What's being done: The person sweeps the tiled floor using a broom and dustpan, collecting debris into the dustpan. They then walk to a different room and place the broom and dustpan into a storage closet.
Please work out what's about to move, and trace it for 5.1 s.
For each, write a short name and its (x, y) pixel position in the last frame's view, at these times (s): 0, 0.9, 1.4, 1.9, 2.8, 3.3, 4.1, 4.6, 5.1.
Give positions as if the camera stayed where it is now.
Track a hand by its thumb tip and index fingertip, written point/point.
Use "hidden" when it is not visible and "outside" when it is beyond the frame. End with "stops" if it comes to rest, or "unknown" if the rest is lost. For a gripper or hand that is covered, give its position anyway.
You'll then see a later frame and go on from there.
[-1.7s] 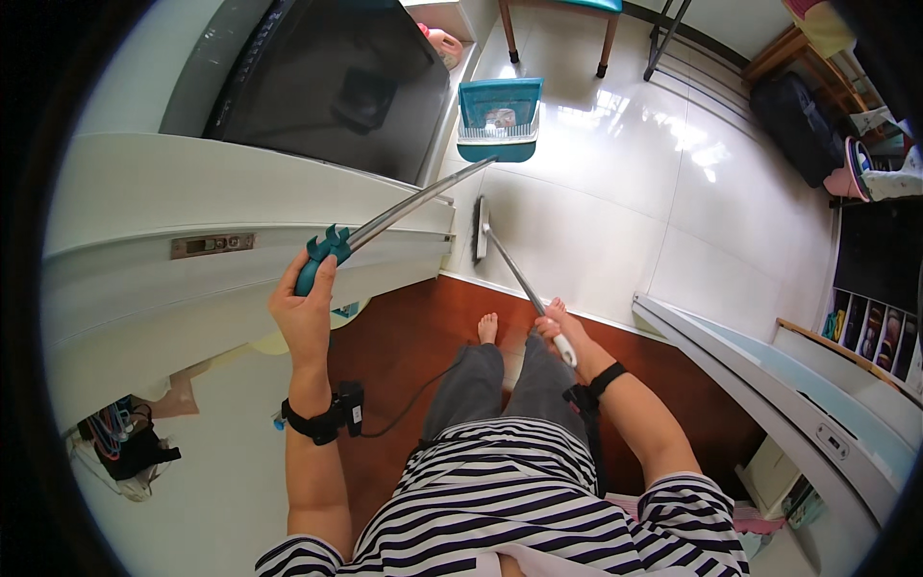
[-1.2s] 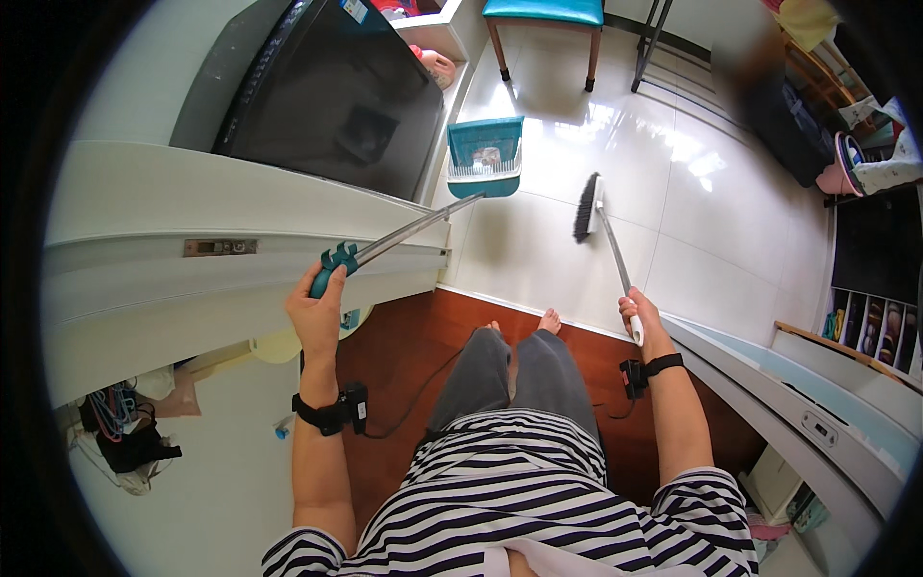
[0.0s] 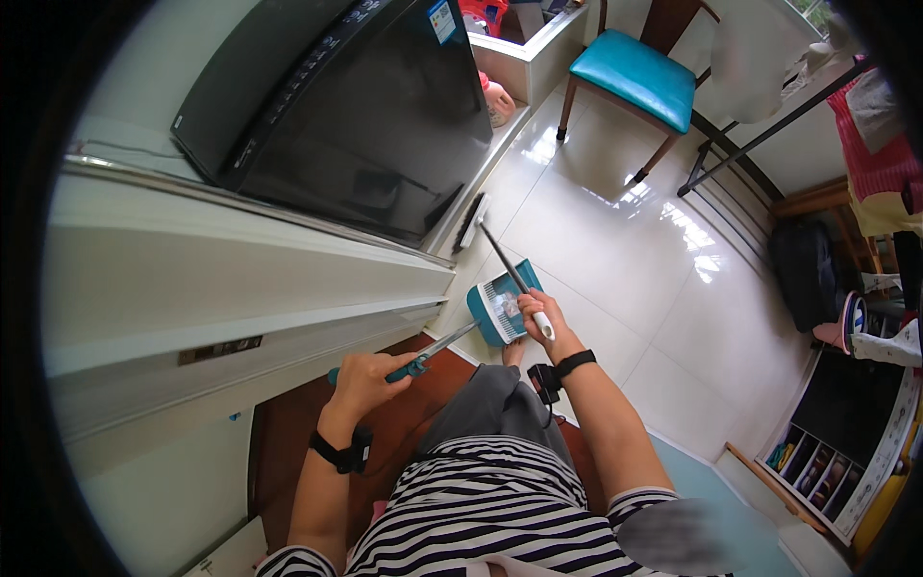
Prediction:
teal long-handled dustpan: (499, 307) (500, 268) (500, 254) (516, 243) (521, 247) (532, 243) stops
white broom with dark bristles: (502, 255) (555, 180) (657, 258) (670, 319) (679, 378) (652, 371) (640, 384) (655, 405) (680, 400)
left hand: (406, 375)/(417, 355) (428, 314)/(429, 291) (431, 264)/(427, 245) (453, 228)/(456, 209) (447, 213)/(447, 190) (577, 228)/(599, 192) (687, 266)/(708, 243) (700, 283)/(721, 265) (744, 305)/(760, 290)
right hand: (529, 286)/(530, 296) (574, 209)/(575, 216) (680, 307)/(682, 314) (668, 355)/(663, 363) (656, 407)/(660, 404) (630, 372)/(630, 381) (614, 392)/(609, 400) (630, 420)/(628, 420) (662, 388)/(661, 388)

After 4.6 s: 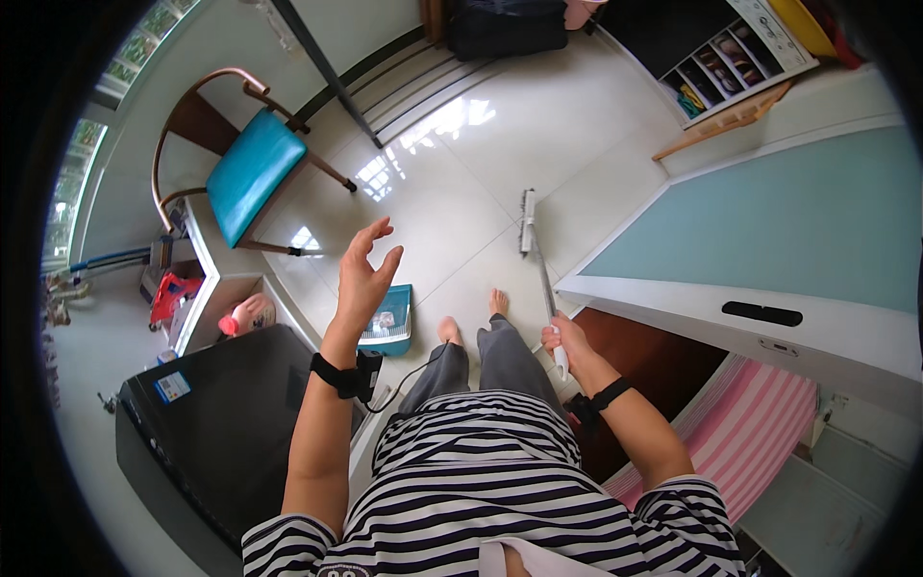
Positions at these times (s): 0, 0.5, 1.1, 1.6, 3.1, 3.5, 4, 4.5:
white broom with dark bristles: (545, 280) (567, 229) (609, 176) (596, 146) (686, 106) (645, 115) (631, 87) (662, 74)
left hand: (399, 250)/(388, 217) (439, 194)/(433, 162) (559, 107)/(560, 82) (566, 56)/(566, 39) (650, 23)/(645, 13) (627, 9)/outside outside outside
right hand: (549, 314)/(550, 312) (546, 247)/(545, 249) (584, 190)/(584, 188) (592, 167)/(592, 169) (679, 119)/(680, 118) (646, 135)/(643, 135) (658, 109)/(651, 114) (657, 88)/(656, 89)

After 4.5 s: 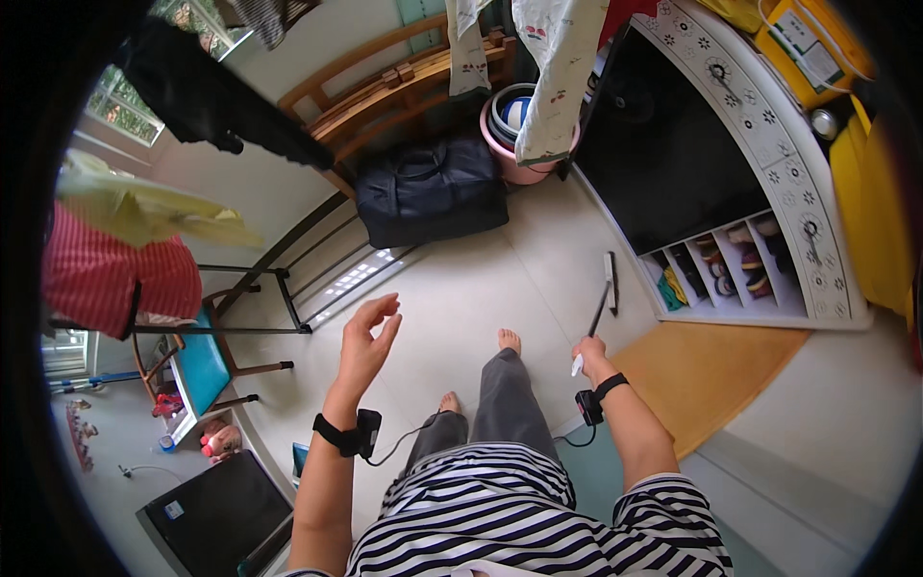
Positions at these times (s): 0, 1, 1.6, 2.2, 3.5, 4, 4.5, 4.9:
white broom with dark bristles: (600, 307) (548, 294) (550, 267) (399, 360) (351, 400) (369, 372) (341, 427) (345, 375)
left hand: (397, 318)/(395, 296) (423, 265)/(419, 246) (365, 321)/(358, 302) (280, 440)/(273, 429) (277, 496)/(269, 489) (274, 510)/(266, 504) (281, 520)/(273, 514) (269, 517)/(262, 512)
right hand: (579, 337)/(581, 332) (597, 344)/(589, 327) (545, 312)/(554, 298) (438, 386)/(436, 366) (380, 406)/(376, 389) (395, 390)/(397, 385) (366, 432)/(369, 428) (375, 387)/(373, 373)

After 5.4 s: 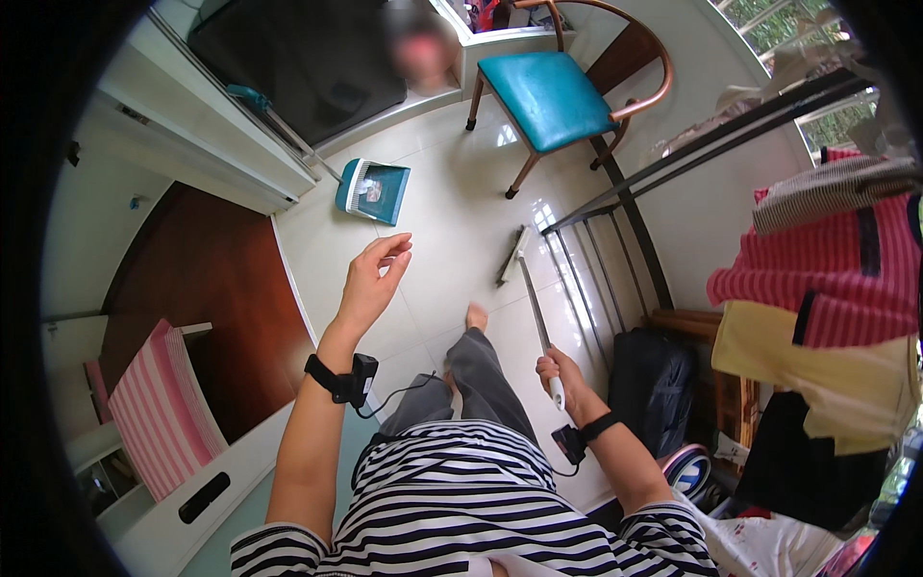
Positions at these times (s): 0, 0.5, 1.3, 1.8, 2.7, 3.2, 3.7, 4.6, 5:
teal long-handled dustpan: (366, 190) (366, 190) (366, 190) (366, 190) (366, 190) (366, 190) (366, 190) (343, 195) (323, 209)
white broom with dark bristles: (535, 306) (576, 214) (520, 246) (485, 236) (484, 224) (487, 252) (426, 139) (397, 160) (347, 147)
left hand: (407, 254)/(409, 235) (415, 205)/(418, 192) (395, 199)/(401, 183) (367, 204)/(369, 186) (347, 193)/(345, 179) (306, 151)/(302, 130) (256, 112)/(269, 76) (234, 147)/(241, 139) (210, 169)/(217, 162)
right hand: (544, 346)/(548, 357) (565, 241)/(569, 235) (521, 272)/(516, 281) (495, 279)/(492, 278) (499, 275)/(505, 259) (527, 308)/(528, 293) (416, 174)/(426, 173) (387, 181)/(384, 184) (342, 171)/(339, 178)

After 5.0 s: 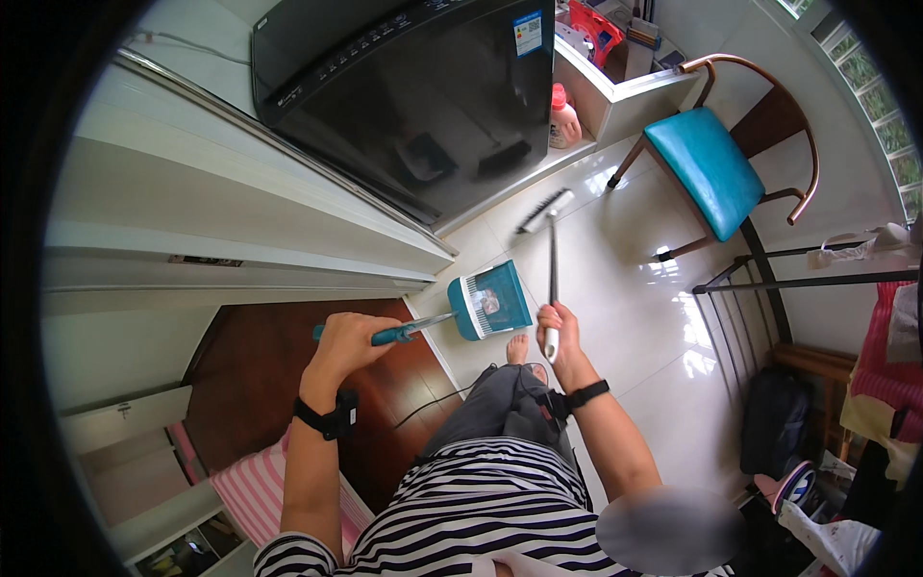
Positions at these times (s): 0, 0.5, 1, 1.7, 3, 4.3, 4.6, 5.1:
teal long-handled dustpan: (482, 303) (472, 306) (496, 291) (534, 300) (559, 318) (552, 310) (533, 296) (523, 293)
white broom with dark bristles: (552, 267) (557, 282) (624, 353) (614, 408) (619, 441) (593, 436) (581, 431) (514, 406)
left hand: (394, 338)/(401, 326) (381, 356)/(384, 339) (407, 326)/(415, 309) (468, 280)/(485, 271) (539, 328)/(556, 321) (518, 293)/(536, 287) (498, 283)/(516, 277) (486, 269)/(502, 263)
right hand: (552, 297)/(555, 308) (571, 311)/(573, 320) (625, 386)/(623, 394) (603, 454)/(597, 460) (593, 492)/(604, 479) (557, 463)/(571, 460) (546, 437)/(551, 434) (482, 467)/(500, 453)

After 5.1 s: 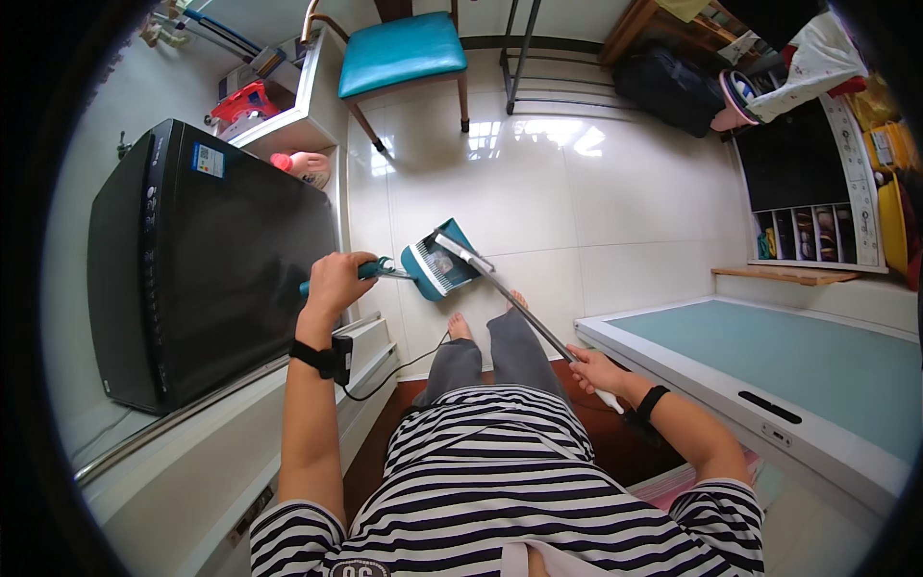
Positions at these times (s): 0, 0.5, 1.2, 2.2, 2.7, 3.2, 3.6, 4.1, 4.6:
teal long-handled dustpan: (436, 265) (439, 268) (438, 294) (420, 398) (418, 383) (429, 349) (439, 371) (424, 402) (425, 428)
white broom with dark bristles: (524, 312) (609, 252) (558, 214) (521, 336) (522, 369) (507, 372) (527, 368) (465, 409) (506, 413)
left hand: (372, 277)/(373, 261) (357, 322)/(352, 303) (382, 388)/(369, 373) (386, 440)/(372, 430) (383, 473)/(364, 469) (384, 473)/(362, 470) (398, 482)/(376, 481) (384, 496)/(364, 493) (371, 493)/(354, 489)
right hand: (570, 365)/(566, 345) (606, 282)/(610, 278) (561, 254)/(568, 239) (572, 385)/(568, 358) (566, 390)/(578, 397) (551, 390)/(545, 384) (575, 396)/(565, 387) (500, 424)/(511, 435) (552, 455)/(549, 438)

